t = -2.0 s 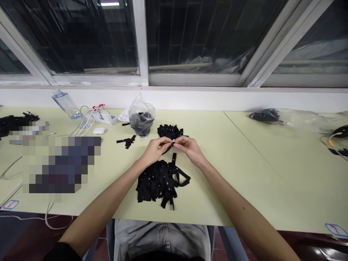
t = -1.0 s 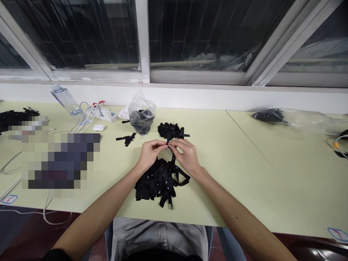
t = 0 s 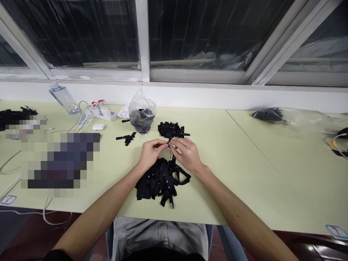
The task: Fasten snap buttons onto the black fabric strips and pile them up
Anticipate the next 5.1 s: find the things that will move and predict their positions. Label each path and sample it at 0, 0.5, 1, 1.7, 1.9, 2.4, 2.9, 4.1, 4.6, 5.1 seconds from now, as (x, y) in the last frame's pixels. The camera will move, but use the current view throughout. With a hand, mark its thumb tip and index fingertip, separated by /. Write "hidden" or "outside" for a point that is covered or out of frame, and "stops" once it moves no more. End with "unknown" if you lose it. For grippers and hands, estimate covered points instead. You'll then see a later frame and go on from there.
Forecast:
black fabric strip: (170, 149) (171, 153) (171, 153) (170, 154) (170, 154) (169, 152) (163, 147) (159, 146) (166, 145) (169, 145)
left hand: (168, 146)/(169, 144) (169, 147)/(171, 147) (169, 149)/(172, 152) (167, 150)/(170, 154) (167, 149)/(170, 153) (170, 146)/(171, 147) (166, 144)/(168, 143) (162, 142)/(165, 140) (167, 146)/(169, 134) (166, 148)/(172, 140)
right hand: (172, 147)/(168, 145) (174, 147)/(170, 148) (175, 147)/(170, 150) (175, 148)/(170, 151) (175, 149)/(169, 151) (173, 147)/(170, 149) (175, 146)/(173, 148) (172, 151)/(171, 153) (176, 143)/(172, 144) (176, 144)/(171, 145)

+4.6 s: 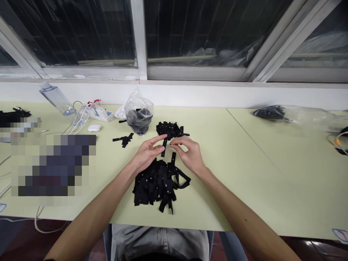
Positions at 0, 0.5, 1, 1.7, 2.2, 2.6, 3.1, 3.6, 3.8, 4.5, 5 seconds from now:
black fabric strip: (164, 147) (168, 147) (166, 150) (166, 154) (176, 144) (169, 150) (164, 153) (164, 153) (166, 153) (170, 152) (171, 151)
left hand: (165, 148)/(167, 136) (164, 151)/(170, 141) (165, 152)/(171, 142) (168, 156)/(174, 145) (166, 150)/(166, 150) (161, 150)/(165, 151) (167, 144)/(167, 145) stops
right hand: (174, 145)/(171, 146) (175, 146)/(169, 147) (175, 146)/(171, 147) (175, 146)/(170, 147) (185, 139)/(181, 140) (177, 144)/(172, 147) (173, 147)/(167, 150) (172, 146)/(167, 149) (172, 147)/(168, 148) (172, 145)/(170, 146) (172, 145)/(170, 146)

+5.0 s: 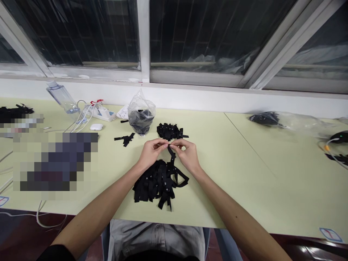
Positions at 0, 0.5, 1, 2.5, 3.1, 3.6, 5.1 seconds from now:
black fabric strip: (171, 151) (171, 151) (172, 153) (162, 125) hidden hidden hidden
black fabric strip: (172, 160) (172, 160) (172, 160) (172, 160) (172, 161) (167, 153) (173, 149)
left hand: (168, 145)/(170, 145) (169, 146)/(170, 145) (169, 147)/(171, 147) (154, 138)/(157, 134) (168, 148)/(170, 151) (171, 147)/(173, 147) (168, 145)/(170, 145)
right hand: (172, 145)/(171, 146) (173, 146)/(170, 147) (174, 147)/(171, 149) (161, 120)/(157, 120) (173, 158)/(172, 159) (173, 149)/(171, 150) (176, 147)/(170, 146)

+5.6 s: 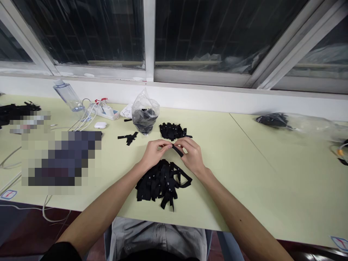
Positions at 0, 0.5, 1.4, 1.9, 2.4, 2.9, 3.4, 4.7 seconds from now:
black fabric strip: (177, 150) (175, 154) (175, 156) (175, 154) (168, 153) (166, 154) (163, 148) (170, 146)
left hand: (172, 145)/(174, 146) (171, 147)/(175, 148) (171, 150)/(174, 154) (174, 148)/(175, 148) (171, 149)/(174, 148) (168, 149)/(173, 146) (165, 145)/(170, 145) (171, 148)/(173, 138)
right hand: (178, 146)/(173, 146) (178, 147)/(175, 149) (178, 149)/(175, 151) (177, 147)/(174, 149) (179, 146)/(176, 148) (177, 149)/(174, 152) (173, 159)/(172, 160) (174, 145)/(174, 146)

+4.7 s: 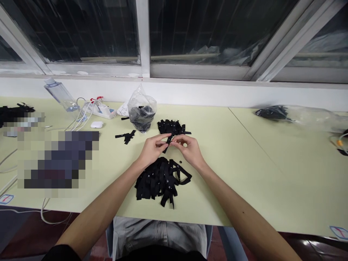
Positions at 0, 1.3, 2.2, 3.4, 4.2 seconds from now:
black fabric strip: (168, 144) (170, 147) (187, 138) (171, 147) (171, 147)
small black snap button: (181, 162) (181, 162) (182, 155) hidden (171, 140)
left hand: (169, 145)/(171, 135) (171, 148)/(177, 139) (181, 158)/(180, 158) (164, 146)/(165, 148) (171, 141)/(172, 142)
right hand: (172, 142)/(172, 143) (172, 143)/(173, 140) (187, 137)/(187, 135) (171, 147)/(172, 145) (173, 143)/(174, 142)

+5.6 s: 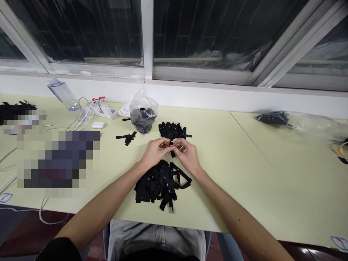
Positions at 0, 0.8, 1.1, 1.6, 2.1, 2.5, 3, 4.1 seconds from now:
black fabric strip: (172, 151) (176, 145) (175, 130) (173, 132) hidden hidden hidden hidden
black fabric strip: (185, 176) (185, 176) (185, 176) (185, 176) (185, 176) (185, 173) (179, 149) (172, 151)
left hand: (174, 147)/(172, 146) (162, 137)/(163, 138) (162, 138)/(163, 138) (162, 139)/(164, 139) (163, 139)/(164, 139) (166, 141)/(169, 141) (170, 144)/(173, 144) (172, 145)/(173, 145)
right hand: (173, 146)/(173, 147) (175, 140)/(175, 140) (173, 126)/(171, 125) (172, 128)/(171, 127) (172, 160)/(172, 160) (177, 169)/(177, 169) (181, 149)/(182, 146) (175, 146)/(175, 145)

